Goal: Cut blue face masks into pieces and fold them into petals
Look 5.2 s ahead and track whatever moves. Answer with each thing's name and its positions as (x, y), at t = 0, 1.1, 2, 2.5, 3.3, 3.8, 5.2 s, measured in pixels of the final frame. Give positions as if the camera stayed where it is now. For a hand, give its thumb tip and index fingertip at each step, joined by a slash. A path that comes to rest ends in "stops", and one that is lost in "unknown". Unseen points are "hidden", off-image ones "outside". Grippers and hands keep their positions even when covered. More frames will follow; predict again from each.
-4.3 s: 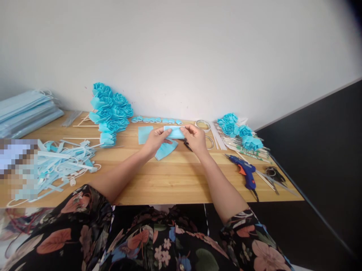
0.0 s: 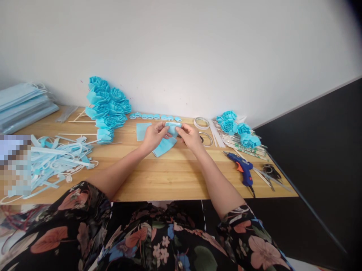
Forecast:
folded blue mask piece: (173, 128) (174, 130) (176, 132) (174, 133) (171, 127) (167, 126) (152, 118)
black-handled scissors: (199, 139) (199, 139) (199, 139) (199, 139) (199, 139) (199, 139) (195, 125)
left hand: (172, 126)/(169, 129) (171, 128)/(171, 130) (172, 132)/(173, 133) (173, 134)/(175, 132) (170, 127)/(166, 128) (171, 127)/(168, 123) (154, 118)/(154, 117)
right hand: (175, 128)/(176, 131) (175, 129)/(175, 122) (178, 126)/(178, 128) (173, 131)/(172, 132) (176, 130)/(177, 118) (176, 131)/(175, 119) (189, 124)/(188, 119)

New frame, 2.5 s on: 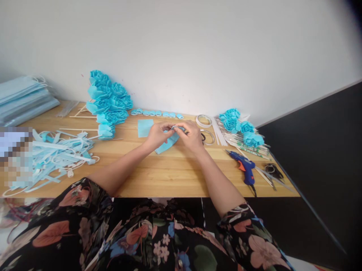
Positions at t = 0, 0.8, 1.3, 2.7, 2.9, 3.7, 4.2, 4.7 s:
folded blue mask piece: (176, 130) (173, 123) (169, 123) (154, 115) (158, 111) (158, 117) stops
black-handled scissors: (201, 137) (201, 137) (201, 137) (197, 122) (198, 121) (181, 138) stops
left hand: (175, 131)/(177, 129) (173, 123)/(168, 124) (173, 124)/(170, 120) (156, 114)/(156, 113) (160, 110)/(159, 109) (160, 116)/(161, 114) (161, 115)/(162, 113) (163, 115)/(164, 115)
right hand: (175, 128)/(174, 129) (178, 127)/(179, 115) (178, 128)/(177, 116) (192, 121)/(190, 116) (200, 111)/(184, 116) (178, 129)/(171, 135) stops

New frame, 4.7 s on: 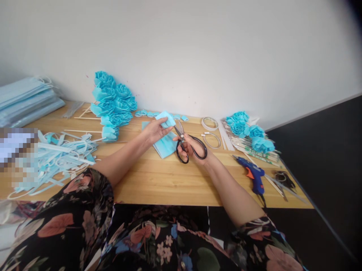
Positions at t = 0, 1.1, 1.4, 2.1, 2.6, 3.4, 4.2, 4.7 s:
left hand: (167, 118)/(169, 117) (165, 118)/(167, 115) (166, 118)/(169, 118) (172, 122)/(175, 123) (173, 120)/(175, 121) (174, 119)/(174, 120) (174, 118)/(173, 121) (175, 120)/(176, 121)
right hand: (183, 134)/(174, 140) (184, 133)/(175, 140) (184, 133)/(174, 140) (186, 131)/(176, 137) (187, 130)/(177, 137) (187, 130)/(176, 138) (190, 130)/(173, 137) (187, 132)/(175, 138)

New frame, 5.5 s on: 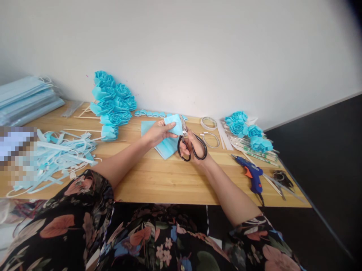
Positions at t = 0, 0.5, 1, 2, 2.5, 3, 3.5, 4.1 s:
folded blue mask piece: (174, 124) (174, 124) (174, 124) (174, 127) (175, 126) (173, 125) (162, 116) (172, 124)
left hand: (179, 123)/(179, 125) (178, 123)/(179, 125) (178, 122)/(178, 124) (178, 125)/(179, 127) (179, 125)/(179, 127) (178, 123)/(176, 124) (166, 111)/(164, 115) (176, 121)/(174, 123)
right hand: (189, 129)/(178, 133) (189, 129)/(176, 131) (188, 130)/(176, 129) (192, 126)/(178, 140) (192, 128)/(180, 133) (196, 126)/(183, 130) (182, 140)/(188, 132) (192, 127)/(189, 132)

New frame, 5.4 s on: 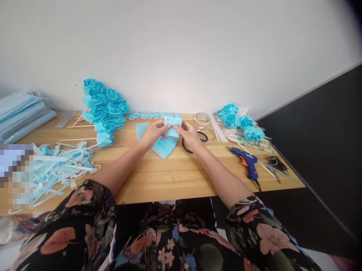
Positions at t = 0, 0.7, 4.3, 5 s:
folded blue mask piece: (173, 126) (194, 112) (188, 116) (177, 125)
left hand: (174, 126)/(170, 128) (168, 119)/(166, 122) (179, 175)/(181, 169) (167, 135)/(167, 130)
right hand: (175, 126)/(173, 124) (195, 112)/(193, 115) (192, 113)/(191, 122) (181, 120)/(181, 127)

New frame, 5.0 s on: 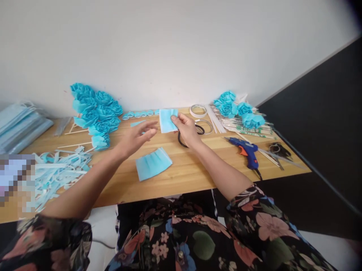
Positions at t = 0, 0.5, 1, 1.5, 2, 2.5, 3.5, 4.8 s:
folded blue mask piece: (168, 120) (168, 124) (166, 125) (173, 129) (166, 122) (165, 121) (173, 125) (168, 124)
left hand: (158, 132)/(160, 127) (169, 121)/(169, 124) (166, 120)/(165, 129) (172, 129)/(169, 132) (163, 118)/(161, 123) (161, 116)/(161, 120) (161, 115)/(161, 120) (166, 120)/(169, 124)
right hand: (172, 115)/(174, 122) (168, 121)/(168, 122) (168, 123)/(169, 123) (172, 119)/(174, 123) (168, 123)/(168, 124) (168, 124)/(170, 127) (171, 119)/(171, 120) (170, 119)/(171, 117)

